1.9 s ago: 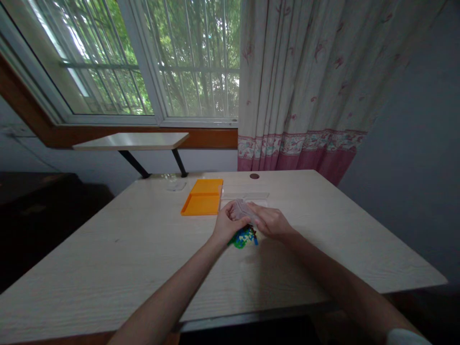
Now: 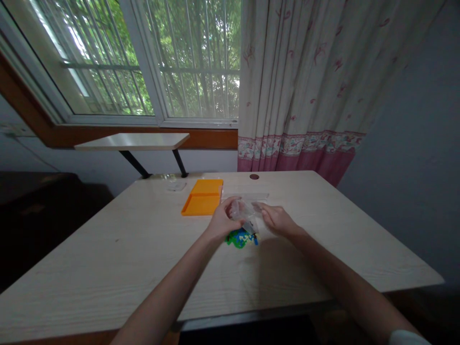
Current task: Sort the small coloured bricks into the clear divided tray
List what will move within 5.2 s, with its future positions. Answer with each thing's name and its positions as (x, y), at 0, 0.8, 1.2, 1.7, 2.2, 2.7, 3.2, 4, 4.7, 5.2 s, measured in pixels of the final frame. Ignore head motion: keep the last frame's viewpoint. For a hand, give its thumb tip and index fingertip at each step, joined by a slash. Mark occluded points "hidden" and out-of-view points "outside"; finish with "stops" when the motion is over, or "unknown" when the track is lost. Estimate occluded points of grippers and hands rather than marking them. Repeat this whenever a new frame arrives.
clear hinged plastic box: (245, 212) (247, 203) (285, 196) (278, 204) (275, 204) stops
small clear box with white label: (176, 186) (176, 186) (176, 186) (176, 186) (176, 186) (176, 186) (176, 186) (177, 188) (180, 188) (191, 188)
clear divided tray: (247, 196) (247, 196) (247, 196) (247, 196) (240, 205) stops
left hand: (246, 222)/(240, 199) (241, 213)/(235, 194) (217, 215)/(217, 208) (220, 213)/(223, 212) (216, 214)/(217, 214) (214, 215)/(215, 215) (214, 214)/(214, 215) (177, 192)/(173, 183) (175, 195)/(180, 181) (191, 183)/(188, 176)
right hand: (262, 210)/(253, 204) (260, 217)/(262, 182) (296, 202)/(299, 178) (290, 212)/(294, 186) (286, 212)/(290, 187) (284, 213)/(289, 187) (285, 212)/(288, 188) (291, 203)/(291, 188) (294, 199)/(292, 188) (287, 197)/(284, 186)

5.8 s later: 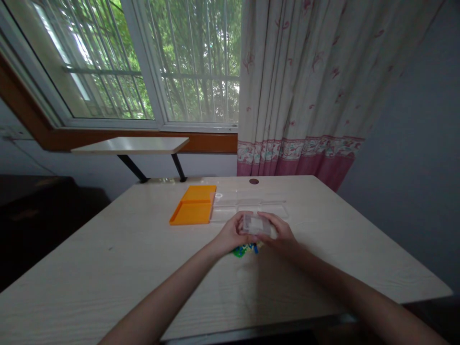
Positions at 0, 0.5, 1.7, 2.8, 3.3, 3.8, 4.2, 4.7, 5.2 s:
small clear box with white label: (257, 226) (251, 229) (255, 223) (296, 208) stops
left hand: (257, 238)/(253, 216) (260, 238)/(255, 224) (253, 237)/(242, 217) (263, 220)/(266, 217) (265, 216)/(265, 219) (264, 216)/(264, 219) (264, 215)/(264, 218) (265, 216)/(266, 217) (235, 227)/(237, 231)
right hand: (257, 235)/(257, 214) (262, 238)/(252, 222) (264, 237)/(265, 202) (304, 215)/(303, 194) (282, 194)/(279, 191) (282, 188)/(279, 187) (300, 205)/(299, 194) (299, 216)/(300, 194) (291, 201)/(286, 199)

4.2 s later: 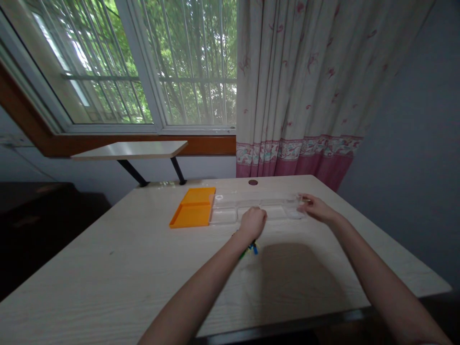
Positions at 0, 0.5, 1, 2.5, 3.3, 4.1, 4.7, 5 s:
pale yellow brick: hidden hidden hidden hidden hidden (249, 242) (229, 219) (228, 219)
left hand: (264, 217)/(264, 220) (264, 217)/(265, 219) (234, 229)/(236, 233) (222, 256)/(221, 251) (225, 251)/(229, 251) (247, 245)/(249, 244) (229, 224)/(230, 223) (225, 223)/(227, 221)
right hand: (299, 205)/(298, 194) (298, 216)/(299, 194) (289, 202)/(284, 200) (262, 252)/(260, 246) (260, 245)/(259, 246) (252, 240)/(252, 244) (257, 235)/(253, 234) (257, 239)/(250, 237)

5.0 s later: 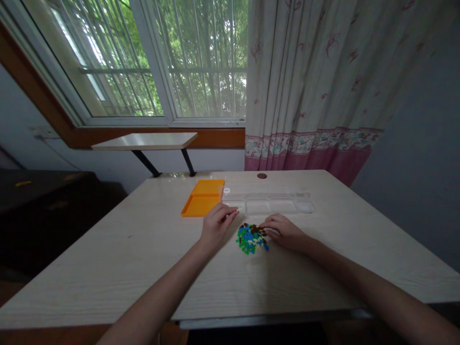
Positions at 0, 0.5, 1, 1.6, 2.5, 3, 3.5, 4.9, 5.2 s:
pale yellow brick: (239, 209) (238, 209) (240, 210) (205, 201) (208, 207) stops
brown brick: hidden hidden hidden hidden hidden (259, 228) (260, 229) (229, 204) (229, 206)
left hand: (236, 213)/(237, 211) (235, 213)/(236, 211) (236, 214)/(238, 213) (206, 200)/(204, 202) (245, 227)/(246, 229) (254, 230)/(256, 226) (257, 231)/(259, 228) (227, 207)/(226, 206) (235, 214)/(235, 213)
right hand: (266, 231)/(259, 228) (267, 230)/(261, 229) (268, 232)/(262, 231) (267, 233)/(263, 233) (266, 232)/(262, 232) (264, 227)/(262, 229) (263, 227)/(261, 230) (268, 250)/(268, 247) (267, 246)/(267, 246)

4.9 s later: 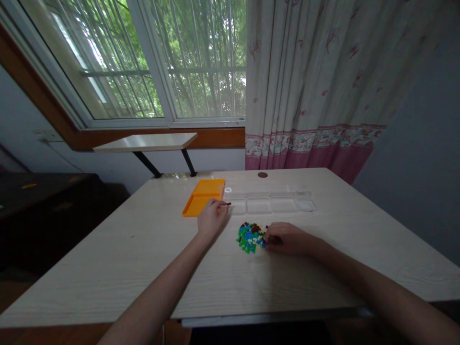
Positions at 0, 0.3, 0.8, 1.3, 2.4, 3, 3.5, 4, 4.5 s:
blue brick: hidden hidden hidden (259, 231) (270, 216) (271, 213) (273, 203) (268, 207) (268, 207)
left hand: (227, 206)/(226, 205) (235, 213)/(235, 212) (256, 240)/(259, 234) (255, 234)/(257, 232) (237, 246)/(237, 244) (238, 245)/(245, 243) (244, 242)/(246, 242) (250, 233)/(247, 234) (255, 237)/(251, 239)
right hand: (268, 249)/(268, 246) (267, 244)/(267, 244) (263, 234)/(265, 240) (263, 233)/(261, 233) (274, 219)/(273, 216) (275, 216)/(274, 214) (274, 206)/(274, 204) (264, 228)/(262, 225) (260, 239)/(259, 235)

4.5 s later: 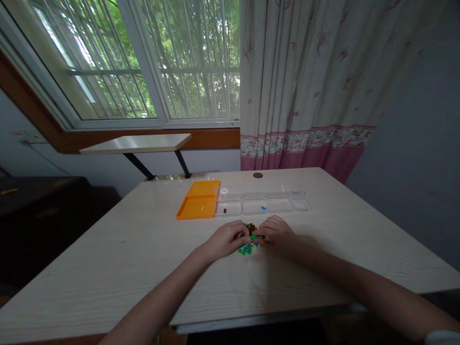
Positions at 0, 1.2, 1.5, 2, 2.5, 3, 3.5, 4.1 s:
green brick: (254, 237) (274, 204) (274, 204) (277, 200) (275, 208) stops
left hand: (251, 239)/(247, 240) (233, 229)/(239, 226) (233, 229)/(240, 225) (232, 229)/(240, 225) (233, 230)/(242, 223) (234, 231)/(245, 226) (245, 235)/(256, 227) (250, 234)/(256, 229)
right hand: (256, 240)/(255, 236) (277, 208)/(277, 205) (278, 208)/(277, 205) (279, 203)/(280, 201) (260, 228)/(261, 228) (260, 229)/(260, 229) stops

